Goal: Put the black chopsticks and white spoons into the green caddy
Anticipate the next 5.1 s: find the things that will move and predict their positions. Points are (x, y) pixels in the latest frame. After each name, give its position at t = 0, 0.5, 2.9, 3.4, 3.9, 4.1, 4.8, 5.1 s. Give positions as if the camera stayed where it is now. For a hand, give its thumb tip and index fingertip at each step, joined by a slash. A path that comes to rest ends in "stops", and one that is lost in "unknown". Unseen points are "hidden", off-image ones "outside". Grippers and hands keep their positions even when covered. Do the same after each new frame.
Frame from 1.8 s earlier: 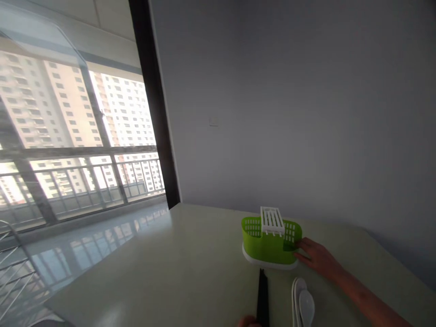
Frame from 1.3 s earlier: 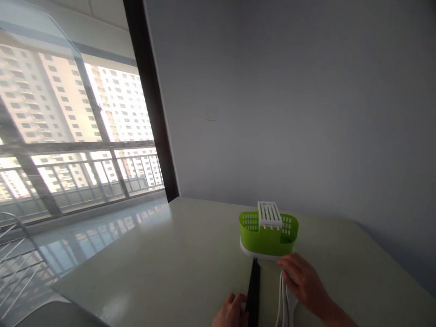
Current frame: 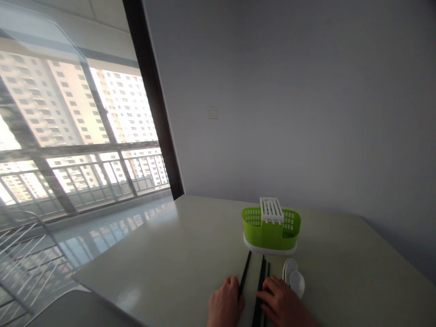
pair of black chopsticks: (243, 278) (237, 272) (257, 207) stops
pair of black chopsticks: (260, 287) (260, 287) (260, 287) (259, 295) (242, 270) (238, 267) (241, 274) (234, 241)
left hand: (237, 296)/(238, 289) (225, 291)/(229, 290) (251, 211)/(250, 213) (259, 304)/(255, 292) (234, 279)/(238, 280) (229, 277)/(233, 276) (244, 273)/(246, 278) (235, 242)/(239, 242)
right hand: (263, 306)/(256, 298) (252, 285)/(252, 285) (267, 285)/(259, 282) (266, 284)/(260, 280) (266, 282)/(261, 278) (260, 275)/(259, 272) (240, 262)/(242, 271) (260, 263)/(254, 251)

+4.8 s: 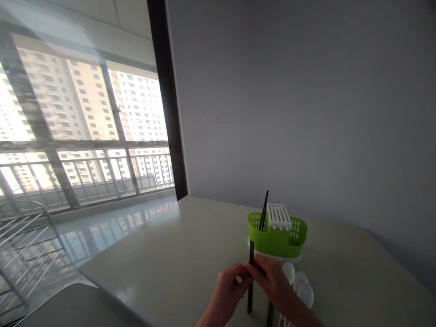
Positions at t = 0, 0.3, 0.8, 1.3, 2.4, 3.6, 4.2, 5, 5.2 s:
pair of black chopsticks: (251, 277) (244, 244) (260, 211) stops
pair of black chopsticks: (270, 311) (270, 311) (270, 311) (270, 311) (252, 280) (250, 225) (261, 212) stops
white plastic spoon: (288, 277) (288, 277) (288, 277) (288, 277) (288, 277) (288, 277) (288, 277) (284, 282) (281, 286)
left hand: (250, 278)/(252, 283) (243, 246)/(246, 245) (259, 212)/(258, 213) (259, 213)/(258, 210) (242, 286)/(245, 289) (250, 229)/(253, 227) (257, 215)/(259, 214) (272, 269)/(270, 269) (274, 271)/(273, 272)
right hand: (248, 265)/(249, 275) (267, 269)/(261, 256) (280, 276)/(273, 268) (282, 276)/(274, 267) (268, 280)/(271, 292) (283, 253)/(278, 245) (289, 270)/(284, 264) stops

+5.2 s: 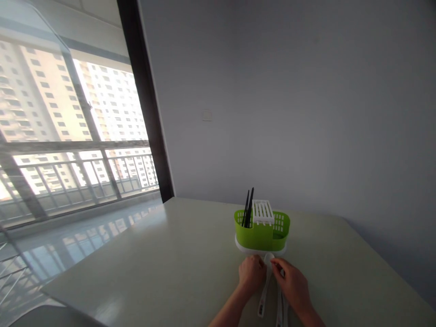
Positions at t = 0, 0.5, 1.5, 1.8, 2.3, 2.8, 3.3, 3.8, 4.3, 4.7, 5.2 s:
white plastic spoon: (266, 281) (260, 286) (243, 231) (239, 204) (243, 213) stops
white plastic spoon: (279, 300) (279, 300) (279, 300) (279, 300) (279, 300) (274, 280) (252, 268) (241, 252) (240, 206) (241, 213) (241, 215)
left hand: (262, 266)/(261, 267) (269, 269)/(267, 270) (237, 222)/(236, 229) (236, 195)/(234, 198) (239, 211)/(238, 212) (248, 236)/(250, 233) (250, 258)/(252, 254) (238, 238)/(237, 242) (237, 201)/(236, 203) (238, 211)/(237, 212) (242, 233)/(243, 229)
right hand: (275, 266)/(271, 262) (277, 267)/(274, 259) (277, 263)/(275, 263) (291, 265)/(290, 262) (289, 267)/(286, 268) (284, 261)/(280, 262) (260, 252)/(256, 245) (284, 271)/(280, 264) (289, 282)/(286, 282) stops

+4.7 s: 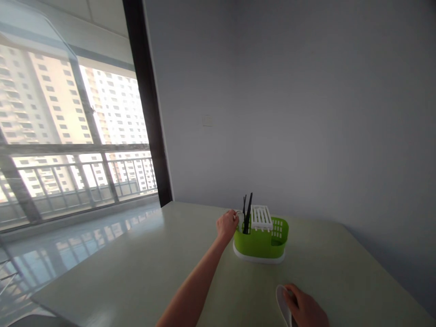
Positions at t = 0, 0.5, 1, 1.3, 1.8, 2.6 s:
white plastic spoon: (283, 306) (284, 308) (268, 303) (258, 296) (245, 246) (241, 220)
left hand: (236, 216)/(236, 217) (240, 240)/(242, 235) (258, 281)/(261, 267) (252, 271)/(257, 269) (238, 237)/(240, 229) (238, 218)/(238, 213)
right hand: (287, 291)/(284, 291) (286, 290)/(284, 295) (269, 274)/(266, 269) (260, 271)/(256, 264) (273, 282)/(270, 271) (266, 289)/(260, 282)

